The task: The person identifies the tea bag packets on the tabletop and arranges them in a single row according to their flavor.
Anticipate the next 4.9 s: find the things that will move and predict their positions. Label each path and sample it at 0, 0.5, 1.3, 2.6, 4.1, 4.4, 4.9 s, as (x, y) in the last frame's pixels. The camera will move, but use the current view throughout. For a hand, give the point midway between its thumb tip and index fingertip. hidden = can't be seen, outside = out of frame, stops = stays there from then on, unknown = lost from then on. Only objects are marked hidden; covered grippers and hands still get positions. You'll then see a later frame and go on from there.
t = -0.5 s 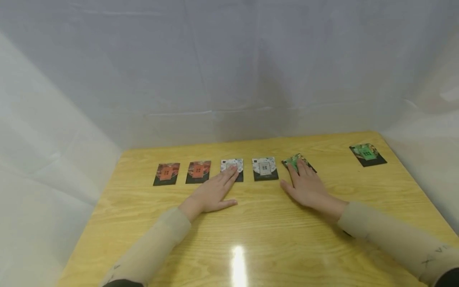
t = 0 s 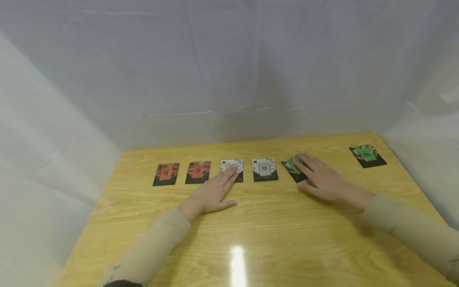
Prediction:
green tea bag packet: (368, 155) (368, 155) (368, 155) (368, 155) (367, 157) (366, 157) (355, 157)
right hand: (287, 171) (289, 178) (284, 177) (292, 166) (347, 160) (346, 160) (335, 161)

